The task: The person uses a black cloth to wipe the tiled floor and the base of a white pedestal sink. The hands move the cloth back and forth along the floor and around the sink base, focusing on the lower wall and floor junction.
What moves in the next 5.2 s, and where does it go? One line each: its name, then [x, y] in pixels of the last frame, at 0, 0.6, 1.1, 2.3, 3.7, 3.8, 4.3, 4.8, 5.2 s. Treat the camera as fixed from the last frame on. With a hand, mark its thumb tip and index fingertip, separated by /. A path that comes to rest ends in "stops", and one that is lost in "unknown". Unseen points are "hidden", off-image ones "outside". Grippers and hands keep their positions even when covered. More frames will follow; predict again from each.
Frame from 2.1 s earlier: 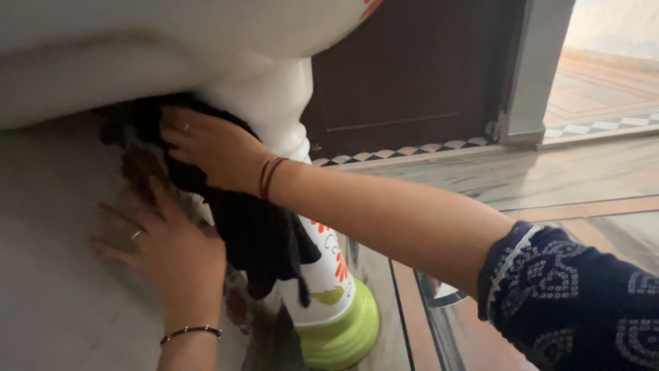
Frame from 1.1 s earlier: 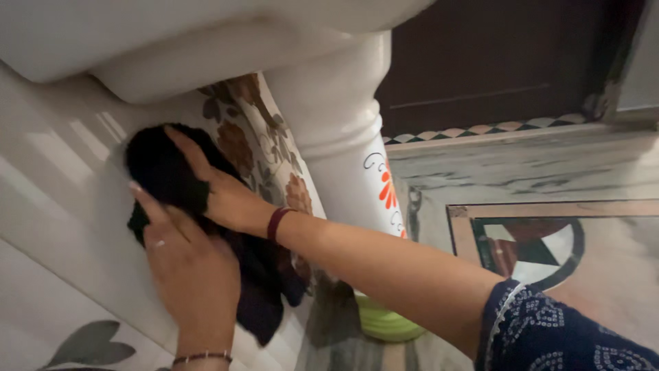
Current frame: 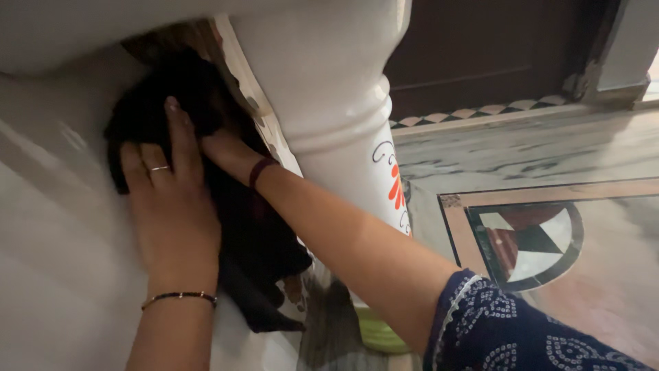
black cloth: [214, 191] [256, 282] [252, 360] [258, 294] outside outside outside outside outside
left hand: [193, 185]/[182, 117] [234, 283]/[231, 236] outside/[237, 315] [253, 297]/[246, 273] outside outside outside outside outside
right hand: [179, 117]/[181, 100] [238, 228]/[252, 201] [252, 296]/[245, 311] [258, 260]/[261, 253] outside outside outside outside/[337, 366] outside

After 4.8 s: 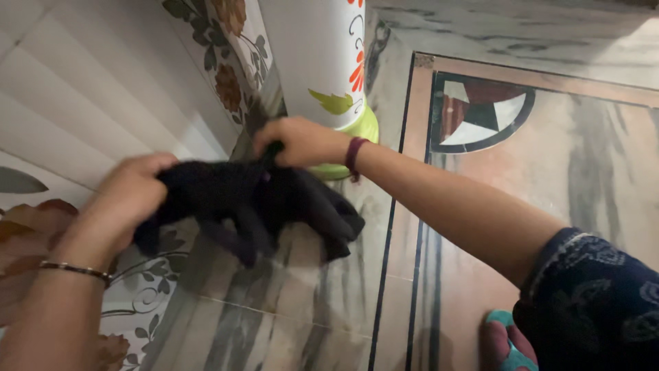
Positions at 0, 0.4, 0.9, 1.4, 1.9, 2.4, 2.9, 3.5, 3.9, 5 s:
black cloth: [247, 196] [235, 189] [260, 201] [263, 187] [269, 177] [279, 198] [276, 205] [263, 201] [279, 212] [271, 189]
left hand: [166, 195]/[191, 179] [201, 190]/[222, 170] [279, 217]/[259, 186] [274, 190]/[268, 168] [285, 180]/[278, 156] [298, 209]/[293, 184] [307, 204]/[290, 186] [291, 188]/[274, 170] [301, 221]/[286, 200] [291, 191]/[281, 173]
right hand: [277, 163]/[253, 154] [261, 179]/[247, 174] [275, 215]/[268, 190] [273, 188]/[271, 175] [281, 175]/[279, 157] [299, 204]/[296, 188] [283, 190]/[284, 172] [270, 177]/[270, 160] [282, 212]/[281, 193] [264, 173]/[267, 159]

